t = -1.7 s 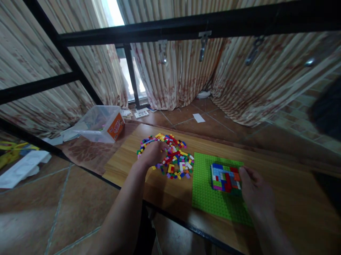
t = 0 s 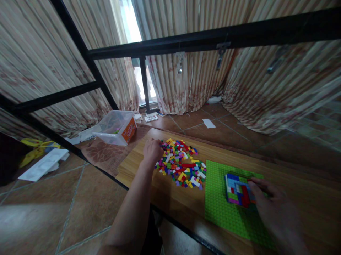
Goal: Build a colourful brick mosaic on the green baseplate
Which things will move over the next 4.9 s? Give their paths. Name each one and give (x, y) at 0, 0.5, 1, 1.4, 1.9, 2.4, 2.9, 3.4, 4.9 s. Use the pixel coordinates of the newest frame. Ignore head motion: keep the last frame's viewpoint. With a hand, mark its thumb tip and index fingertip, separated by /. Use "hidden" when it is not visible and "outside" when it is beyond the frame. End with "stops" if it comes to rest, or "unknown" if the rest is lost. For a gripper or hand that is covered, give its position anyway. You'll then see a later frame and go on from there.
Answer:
long light blue brick: hidden hidden (213, 173) (227, 180) (233, 188) (242, 187) (242, 191) stops
left hand: (159, 148)/(161, 145) (161, 147)/(162, 146) (216, 169)/(217, 165) (229, 178)/(227, 173) (237, 185)/(236, 181) (240, 193)/(244, 186) (240, 196)/(248, 191) (239, 196)/(248, 195) (186, 161)/(192, 164)
right hand: (252, 184)/(250, 182) (252, 182)/(250, 180) (254, 181)/(249, 178) (254, 182)/(249, 179) (238, 197)/(232, 191) (249, 199)/(243, 197) (251, 196)/(247, 196) (252, 187)/(263, 184) (256, 185)/(258, 183)

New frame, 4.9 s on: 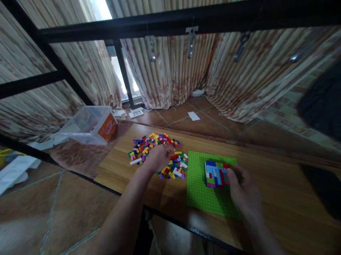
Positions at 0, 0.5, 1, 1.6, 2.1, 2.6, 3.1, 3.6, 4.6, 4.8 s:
left hand: (169, 155)/(174, 157) (176, 160)/(178, 162) (162, 157)/(165, 159) (151, 147)/(153, 141) (152, 151)/(157, 150) (140, 142)/(143, 138) (138, 156)/(142, 155) (142, 165)/(150, 160) (178, 163)/(177, 163) (204, 166)/(201, 164)
right hand: (229, 169)/(232, 167) (227, 169)/(229, 167) (225, 170)/(230, 168) (224, 170)/(230, 168) (224, 170)/(229, 168) (224, 171)/(229, 168) (224, 170)/(229, 168) (224, 169)/(229, 168) (231, 167)/(228, 162) (212, 173)/(210, 166)

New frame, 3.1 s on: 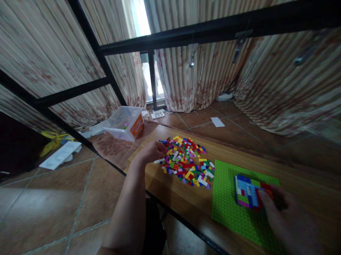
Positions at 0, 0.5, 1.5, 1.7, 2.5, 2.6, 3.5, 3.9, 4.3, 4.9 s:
small orange brick: hidden hidden hidden (232, 176) (271, 184) (255, 185) (250, 187) stops
left hand: (163, 155)/(166, 155) (166, 165)/(173, 162) (207, 170)/(205, 170) (239, 179)/(233, 176) (240, 180)/(236, 178) (241, 183)/(239, 181) (242, 188)/(242, 189) (240, 190)/(242, 191) (238, 188)/(240, 189) (206, 157)/(206, 157)
right hand: (262, 189)/(266, 187) (262, 187)/(267, 187) (274, 186)/(269, 180) (249, 189)/(246, 180) (275, 188)/(266, 181) (260, 189)/(251, 182) (261, 184)/(267, 177) (251, 181)/(255, 175) (250, 181)/(254, 175) (276, 183)/(265, 180)

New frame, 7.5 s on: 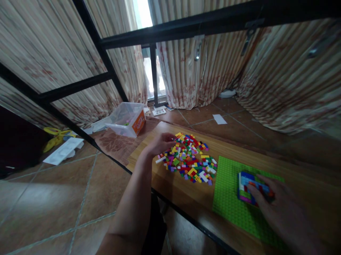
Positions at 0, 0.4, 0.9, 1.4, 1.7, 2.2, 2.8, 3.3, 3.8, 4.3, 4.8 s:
small light blue brick: hidden hidden hidden hidden hidden hidden hidden hidden hidden (222, 171) (245, 182)
left hand: (176, 145)/(178, 141) (202, 174)/(209, 173) (187, 165)/(193, 168) (190, 155)/(197, 154) (189, 148)/(193, 144) (188, 154)/(194, 156) (192, 152)/(195, 146) (184, 152)/(188, 152) (201, 160)/(201, 163) (219, 172)/(220, 172) (243, 186)/(245, 186)
right hand: (250, 186)/(255, 180) (251, 185)/(255, 178) (251, 185)/(255, 178) (250, 185)/(254, 178) (250, 185)/(254, 178) (264, 184)/(256, 177) (263, 184)/(256, 176) (260, 184)/(256, 177) (259, 185)/(255, 176) (265, 183)/(260, 177) (266, 183)/(261, 177)

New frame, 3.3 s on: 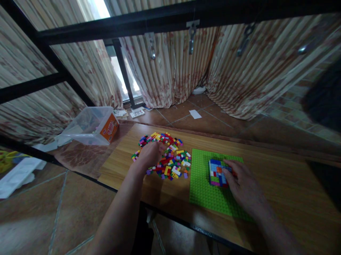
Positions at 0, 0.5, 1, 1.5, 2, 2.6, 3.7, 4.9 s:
small light blue brick: hidden hidden (194, 164) (214, 169) stops
left hand: (160, 152)/(164, 152) (176, 157)/(177, 160) (192, 165)/(193, 165) (212, 173)/(214, 173) (211, 172)/(214, 173) (210, 170)/(213, 169) (209, 170)/(213, 170) (210, 171)/(214, 172)
right hand: (225, 169)/(223, 163) (224, 169)/(222, 162) (228, 166)/(226, 162) (228, 167)/(226, 162) (218, 167)/(223, 160) (217, 167)/(223, 160) (227, 166)/(222, 160) (218, 169)/(223, 160)

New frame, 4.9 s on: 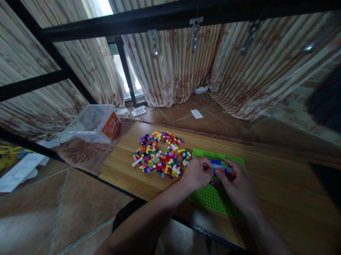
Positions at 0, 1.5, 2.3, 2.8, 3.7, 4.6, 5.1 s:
left hand: (210, 171)/(214, 172) (165, 144)/(166, 144) (223, 169)/(217, 167) (223, 175)/(218, 172) (175, 153)/(180, 153) (180, 153)/(182, 154) (182, 155)/(183, 156)
right hand: (218, 169)/(223, 161) (219, 169)/(222, 162) (218, 172)/(215, 169) (222, 171)/(217, 173) (226, 171)/(222, 171) (221, 173)/(215, 173) (218, 177)/(216, 176)

